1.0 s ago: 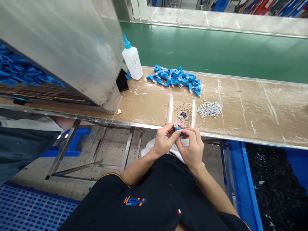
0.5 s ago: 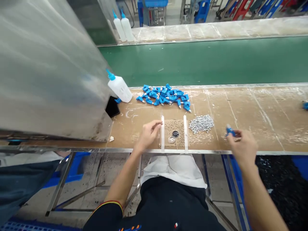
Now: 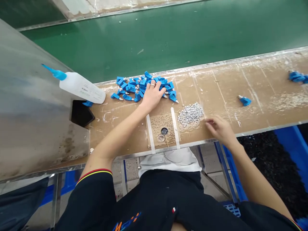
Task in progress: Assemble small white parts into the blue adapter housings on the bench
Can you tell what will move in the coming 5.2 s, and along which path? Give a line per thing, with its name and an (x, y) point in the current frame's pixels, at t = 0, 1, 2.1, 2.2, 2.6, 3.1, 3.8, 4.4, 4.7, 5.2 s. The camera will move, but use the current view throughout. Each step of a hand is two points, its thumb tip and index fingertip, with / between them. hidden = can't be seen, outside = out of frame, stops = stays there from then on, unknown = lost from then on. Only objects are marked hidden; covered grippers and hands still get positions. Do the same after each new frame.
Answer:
blue adapter housing: hidden (141, 136) (141, 138) (141, 138) (142, 137) (141, 139) (152, 147) (152, 150) (150, 146) (151, 137)
small white part: hidden hidden hidden hidden hidden (157, 140) (149, 150) hidden hidden hidden
left hand: (160, 92)/(164, 92) (142, 138)/(139, 134) (140, 141)/(138, 138) (140, 141)/(139, 138) (140, 141)/(139, 136) (138, 145)/(139, 139) (150, 155)/(147, 148) (149, 156)/(148, 151) (147, 153)/(148, 142) (154, 141)/(157, 132)
right hand: (209, 121)/(207, 121) (197, 124)/(196, 126) (179, 134)/(180, 137) (176, 135)/(178, 138) (159, 138)/(165, 139) (158, 140)/(160, 143) (150, 150)/(150, 153) (150, 154)/(149, 155) (149, 152)/(146, 150) (152, 143)/(149, 141)

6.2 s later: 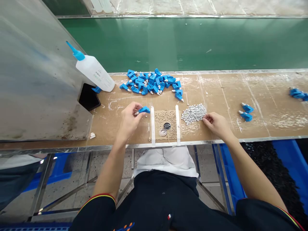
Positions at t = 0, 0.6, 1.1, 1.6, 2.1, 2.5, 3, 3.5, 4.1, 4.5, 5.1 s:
blue adapter housing: (144, 110) (146, 124) (145, 127) (149, 128) (148, 129) (159, 134) (161, 135) (159, 137) (163, 131) (174, 125) (239, 118)
small white part: hidden hidden hidden (163, 131) (160, 133) (158, 135) (154, 137) hidden hidden hidden hidden
left hand: (146, 113)/(143, 111) (146, 124)/(144, 122) (145, 127)/(144, 127) (148, 131)/(148, 127) (146, 132)/(147, 129) (151, 138)/(153, 132) (155, 143)/(154, 136) (154, 142)/(154, 138) (164, 134)/(165, 125) (181, 125)/(182, 115) (176, 97)/(178, 96)
right hand: (201, 119)/(202, 121) (184, 129)/(185, 132) (180, 130)/(181, 132) (164, 131)/(166, 135) (161, 131)/(164, 135) (158, 134)/(159, 137) (155, 137)/(154, 140) (154, 138)/(151, 142) (163, 134)/(161, 132) (177, 127)/(178, 126) (213, 120)/(212, 120)

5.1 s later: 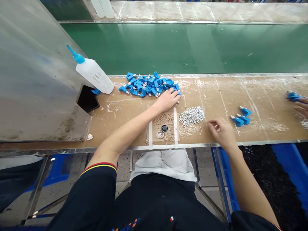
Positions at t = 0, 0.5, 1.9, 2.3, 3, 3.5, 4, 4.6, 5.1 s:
blue adapter housing: hidden (148, 102) (142, 132) (139, 130) (141, 132) (143, 136) (142, 133) (141, 134) (144, 140)
small white part: hidden hidden hidden hidden (173, 131) (166, 131) hidden hidden hidden
left hand: (174, 99)/(177, 99) (146, 99)/(146, 100) (141, 130)/(147, 128) (136, 128)/(145, 124) (139, 132)/(144, 128) (141, 134)/(148, 130) (139, 133)/(147, 125) (139, 133)/(147, 128) (141, 140)/(146, 133)
right hand: (211, 123)/(210, 123) (198, 122)/(196, 125) (183, 132)/(184, 135) (179, 132)/(180, 136) (171, 133)/(176, 135) (161, 132)/(169, 135) (162, 133)/(164, 136) (160, 132)/(164, 136) (148, 134)/(159, 136)

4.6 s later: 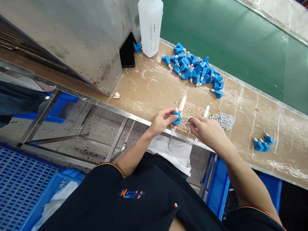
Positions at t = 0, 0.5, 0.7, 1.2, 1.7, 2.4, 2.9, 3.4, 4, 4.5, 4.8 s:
blue adapter housing: (177, 117) (181, 125) (185, 126) (176, 121) (176, 123) (189, 129) (190, 131) (189, 132) (185, 143) (199, 114) (206, 109)
left hand: (180, 116)/(182, 114) (184, 124)/(181, 119) (189, 126)/(184, 120) (181, 121)/(176, 116) (180, 121)/(175, 117) (192, 131)/(186, 126) (195, 134)/(189, 128) (193, 136)/(190, 131) (186, 148)/(187, 141) (206, 118)/(202, 114) (207, 106)/(204, 102)
right hand: (192, 124)/(192, 128) (200, 122)/(200, 129) (204, 121)/(204, 130) (208, 129)/(208, 131) (198, 125)/(198, 127) (197, 131)/(197, 134) (194, 130)/(194, 134) (194, 132)/(192, 136) (185, 146)/(185, 143) (199, 117)/(199, 115) (208, 111)/(207, 108)

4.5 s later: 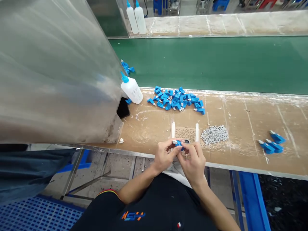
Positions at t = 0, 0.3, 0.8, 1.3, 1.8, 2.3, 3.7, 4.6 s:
blue adapter housing: (178, 144) (185, 136) (256, 144) (262, 143) stops
blue adapter housing: hidden hidden (168, 105) (159, 132) (162, 138) (166, 139) (162, 151) (160, 149)
small white part: hidden hidden hidden hidden hidden hidden (197, 148) (181, 147)
left hand: (182, 147)/(184, 141) (184, 135)/(184, 129) (172, 107)/(168, 105) (163, 127)/(155, 129) (166, 134)/(160, 135) (170, 136)/(164, 135) (166, 149)/(164, 146) (163, 149)/(163, 144)
right hand: (179, 146)/(178, 145) (187, 137)/(186, 135) (261, 147)/(258, 146) (237, 141)/(235, 140) (226, 138)/(227, 140) (233, 138)/(234, 140) (196, 150)/(200, 152) (182, 148)/(185, 152)

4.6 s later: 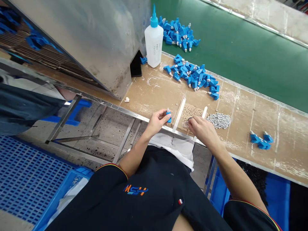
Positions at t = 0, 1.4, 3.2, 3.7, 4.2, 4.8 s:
blue adapter housing: (168, 116) (194, 121) hidden (252, 138) hidden hidden
bunch of blue adapter housings: (179, 34) (179, 34) (179, 34) (179, 34) (179, 34) (221, 54)
left hand: (174, 116)/(172, 114) (200, 125)/(194, 118) unknown
right hand: (189, 121)/(189, 127) (199, 121)/(198, 124) unknown

